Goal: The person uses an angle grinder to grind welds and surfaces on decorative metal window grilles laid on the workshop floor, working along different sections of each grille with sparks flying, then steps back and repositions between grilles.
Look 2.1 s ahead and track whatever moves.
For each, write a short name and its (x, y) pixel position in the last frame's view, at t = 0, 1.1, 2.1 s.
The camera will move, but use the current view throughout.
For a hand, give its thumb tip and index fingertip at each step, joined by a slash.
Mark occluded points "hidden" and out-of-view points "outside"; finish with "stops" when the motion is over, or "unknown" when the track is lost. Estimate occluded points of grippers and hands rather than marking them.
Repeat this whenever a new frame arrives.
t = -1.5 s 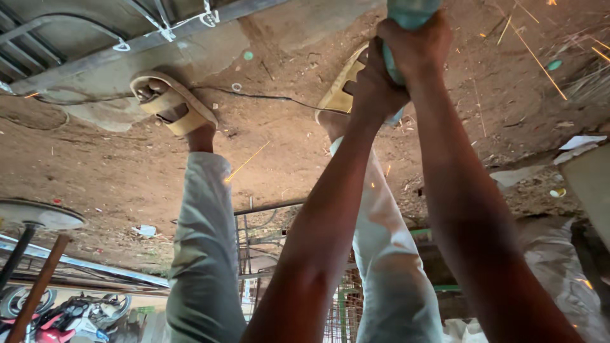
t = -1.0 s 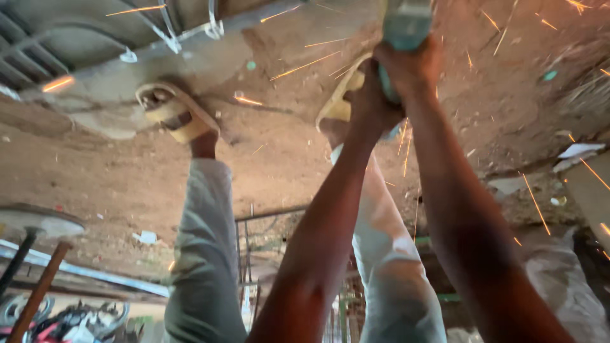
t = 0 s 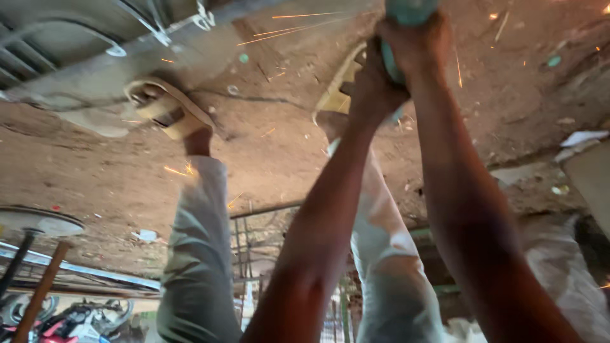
teal angle grinder: (408, 17) (404, 16) outside
left hand: (416, 85)/(373, 33) (412, 84)/(374, 36) (431, 21)/outside
right hand: (385, 26)/(399, 23) (382, 21)/(415, 11) outside

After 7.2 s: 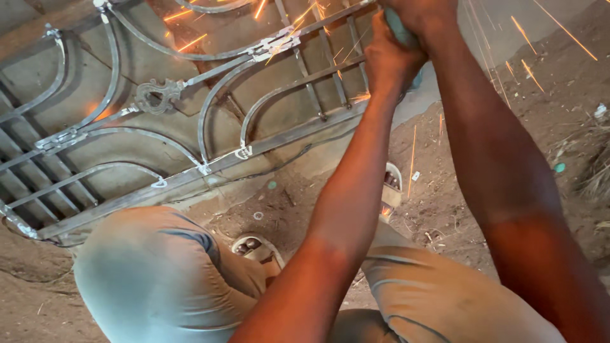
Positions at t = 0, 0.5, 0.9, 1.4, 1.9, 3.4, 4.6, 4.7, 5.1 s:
teal angle grinder: (400, 19) (388, 21) outside outside outside outside outside outside outside
left hand: (437, 40)/(392, 13) (429, 41)/(384, 9) (447, 18)/outside (441, 3)/outside outside (440, 1)/outside (439, 3)/outside (430, 9)/outside (445, 20)/outside

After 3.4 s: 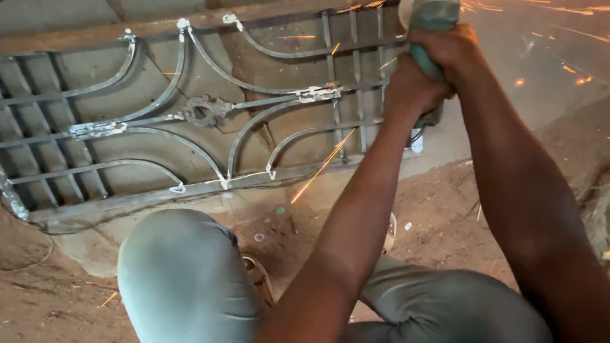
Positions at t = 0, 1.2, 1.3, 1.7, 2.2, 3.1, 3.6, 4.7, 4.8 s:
teal angle grinder: (432, 33) (421, 42) (408, 42) (428, 54) (432, 30) (439, 24) (433, 32) (440, 96) (429, 139)
left hand: (455, 95)/(414, 68) (454, 96)/(403, 71) (447, 99)/(399, 78) (457, 109)/(410, 78) (460, 89)/(416, 61) (463, 84)/(430, 64) (461, 79)/(439, 59) (505, 141)/(441, 103) (486, 197)/(414, 149)
right hand: (404, 31)/(418, 39) (387, 43)/(409, 48) (384, 43)/(401, 49) (403, 55)/(425, 56) (405, 27)/(422, 39) (411, 20)/(419, 30) (416, 14)/(429, 24) (406, 91)/(429, 95) (401, 140)/(418, 140)

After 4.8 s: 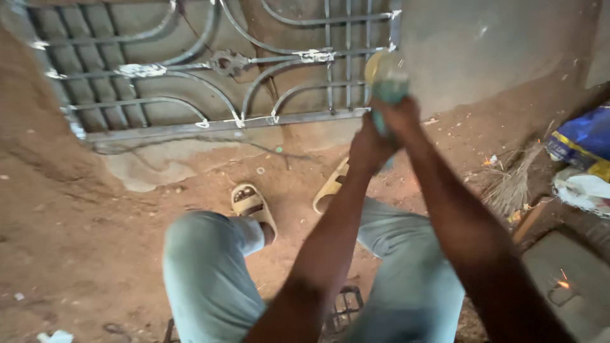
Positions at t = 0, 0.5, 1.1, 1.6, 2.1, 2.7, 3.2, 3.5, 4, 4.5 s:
teal angle grinder: (387, 98) (355, 240) (346, 303) outside hidden hidden hidden hidden hidden hidden
black power cord: (267, 150) (267, 150) (164, 340) outside outside hidden hidden hidden hidden hidden
left hand: (414, 138)/(376, 105) (347, 326)/(339, 283) outside unknown
right hand: (369, 98)/(382, 100) (352, 250)/(345, 225) (345, 303)/(330, 259) outside unknown

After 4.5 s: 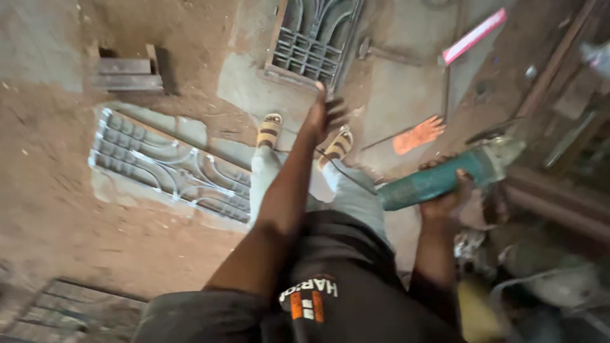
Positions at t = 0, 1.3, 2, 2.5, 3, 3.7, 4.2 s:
teal angle grinder: (452, 174) (412, 169) (364, 171) (371, 135) (366, 121) (432, 90) (408, 150)
left hand: (320, 85)/(333, 89) (415, 220)/(408, 207) (398, 209)/(378, 174) (414, 161)/(379, 145) (317, 208)/(285, 221) (275, 285)/(265, 304) (373, 189)/(358, 168)
right hand: (460, 174)/(452, 158) (415, 165)/(395, 150) (366, 173)/(344, 164) (368, 142)/(354, 141) (355, 119)/(347, 124) (426, 73)/(418, 77) (400, 132)/(396, 126)

